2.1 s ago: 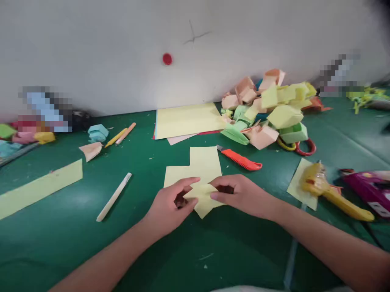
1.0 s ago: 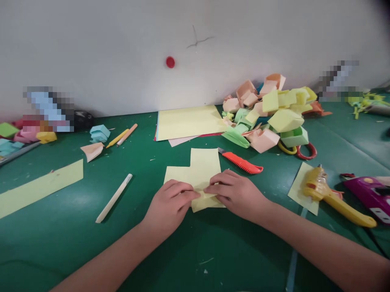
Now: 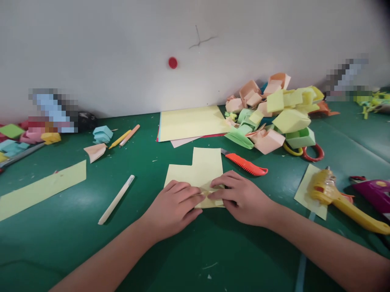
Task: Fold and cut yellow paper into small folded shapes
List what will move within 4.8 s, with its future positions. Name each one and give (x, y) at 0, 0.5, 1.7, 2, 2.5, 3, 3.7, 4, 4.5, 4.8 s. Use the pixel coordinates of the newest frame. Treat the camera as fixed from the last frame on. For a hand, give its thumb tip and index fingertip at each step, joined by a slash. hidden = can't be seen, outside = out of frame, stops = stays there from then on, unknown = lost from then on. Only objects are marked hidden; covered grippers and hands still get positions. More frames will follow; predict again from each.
left hand: (200, 209)/(205, 199) (200, 209)/(204, 201) (200, 208)/(203, 201) (200, 208)/(203, 203) (201, 207)/(202, 203) (200, 209)/(203, 202) (200, 219)/(205, 204) (197, 226)/(204, 204) (199, 214)/(203, 206) (192, 213)/(196, 209)
right hand: (225, 195)/(210, 199) (216, 206)/(210, 201) (219, 200)/(211, 203) (219, 201)/(211, 203) (219, 201)/(211, 202) (219, 201)/(211, 203) (221, 202)/(206, 196) (224, 198)/(212, 195) (228, 195)/(217, 196) (237, 191)/(218, 196)

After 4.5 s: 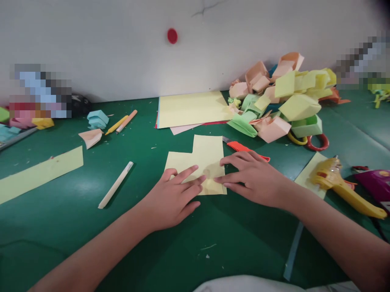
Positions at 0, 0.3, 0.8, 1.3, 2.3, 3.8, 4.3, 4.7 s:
small yellow paper square: (208, 186) (208, 186) (207, 185) (206, 186) (204, 183) (202, 177) stops
left hand: (197, 200)/(201, 193) (190, 200)/(194, 195) (193, 191)/(198, 183) (195, 193)/(198, 183) (199, 193)/(198, 194) (198, 190)/(204, 185) (197, 192)/(200, 191) (197, 197)/(203, 192)
right hand: (226, 182)/(216, 184) (236, 178)/(216, 183) (224, 196)/(217, 183) (218, 193)/(215, 187) (223, 178)/(205, 176) (212, 185)/(210, 186) (212, 189)/(208, 187) (213, 189)/(210, 190)

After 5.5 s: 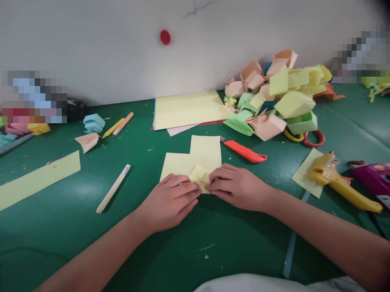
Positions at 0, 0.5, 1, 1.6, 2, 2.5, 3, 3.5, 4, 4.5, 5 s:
left hand: (196, 199)/(203, 192) (195, 200)/(203, 193) (193, 200)/(203, 194) (196, 200)/(201, 195) (190, 194)/(202, 195) (197, 204)/(206, 195) (199, 206)/(212, 199) (199, 208)/(215, 200) (200, 208)/(213, 199) stops
right hand: (213, 190)/(209, 192) (217, 208)/(206, 195) (215, 194)/(220, 199) (220, 190)/(211, 183) (218, 188)/(208, 181) (216, 188)/(214, 188) (211, 188)/(208, 184) (209, 184)/(202, 183) (214, 183)/(204, 182) stops

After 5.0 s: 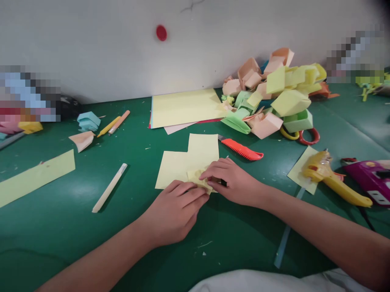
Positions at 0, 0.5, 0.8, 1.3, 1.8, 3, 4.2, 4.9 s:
left hand: (199, 208)/(211, 197) (198, 207)/(211, 197) (198, 207)/(211, 197) (197, 208)/(210, 197) (195, 208)/(212, 195) (190, 200)/(199, 192) (190, 199)/(203, 191) (191, 204)/(203, 195)
right hand: (209, 181)/(202, 181) (209, 182)/(203, 182) (210, 188)/(199, 182) (221, 176)/(201, 177) (217, 181)/(197, 187) (220, 195)/(210, 183) (220, 196)/(216, 192) (217, 191)/(213, 191)

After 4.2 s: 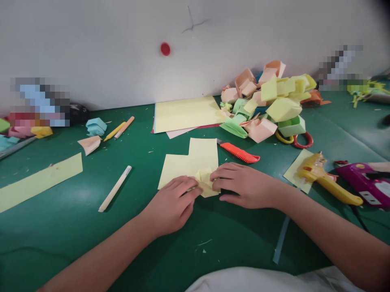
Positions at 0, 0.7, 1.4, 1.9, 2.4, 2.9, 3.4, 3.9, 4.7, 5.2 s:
left hand: (191, 199)/(203, 192) (192, 204)/(204, 195) (192, 204)/(205, 196) (192, 203)/(206, 197) (193, 204)/(207, 196) (193, 204)/(209, 197) (194, 204)/(209, 198) (194, 207)/(211, 199) (194, 206)/(209, 201) (197, 206)/(204, 204)
right hand: (219, 197)/(215, 193) (216, 191)/(213, 192) (220, 195)/(217, 197) (216, 190)/(212, 192) (209, 185)/(207, 187) (208, 185)/(206, 187) (211, 184)/(206, 183) (209, 185)/(205, 183) (218, 178)/(204, 179) (221, 186)/(212, 180)

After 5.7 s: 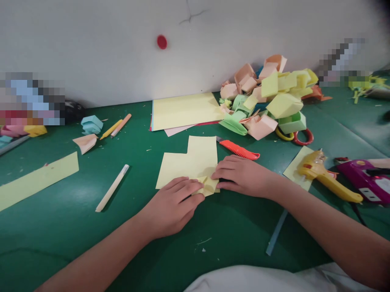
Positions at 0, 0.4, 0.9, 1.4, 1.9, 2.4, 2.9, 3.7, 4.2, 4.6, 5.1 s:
small yellow paper square: (208, 185) (203, 186) (202, 187) (204, 188) (203, 190) (203, 191) (203, 189) (203, 187) (204, 188) stops
left hand: (194, 203)/(204, 199) (190, 194)/(197, 197) (189, 196)/(198, 196) (191, 199)/(201, 197) (196, 202)/(202, 199) (195, 203)/(199, 202) (195, 203)/(204, 197) (194, 206)/(204, 202) (199, 217)/(205, 203) (197, 208)/(201, 203) (204, 208)/(201, 195)
right hand: (216, 187)/(213, 182) (214, 192)/(210, 191) (214, 194)/(208, 193) (213, 197)/(208, 196) (212, 197)/(210, 199) (212, 198)/(212, 199) (208, 192)/(208, 192) (208, 195)/(207, 192) (216, 189)/(197, 179) (213, 198)/(200, 187) (211, 196)/(205, 194)

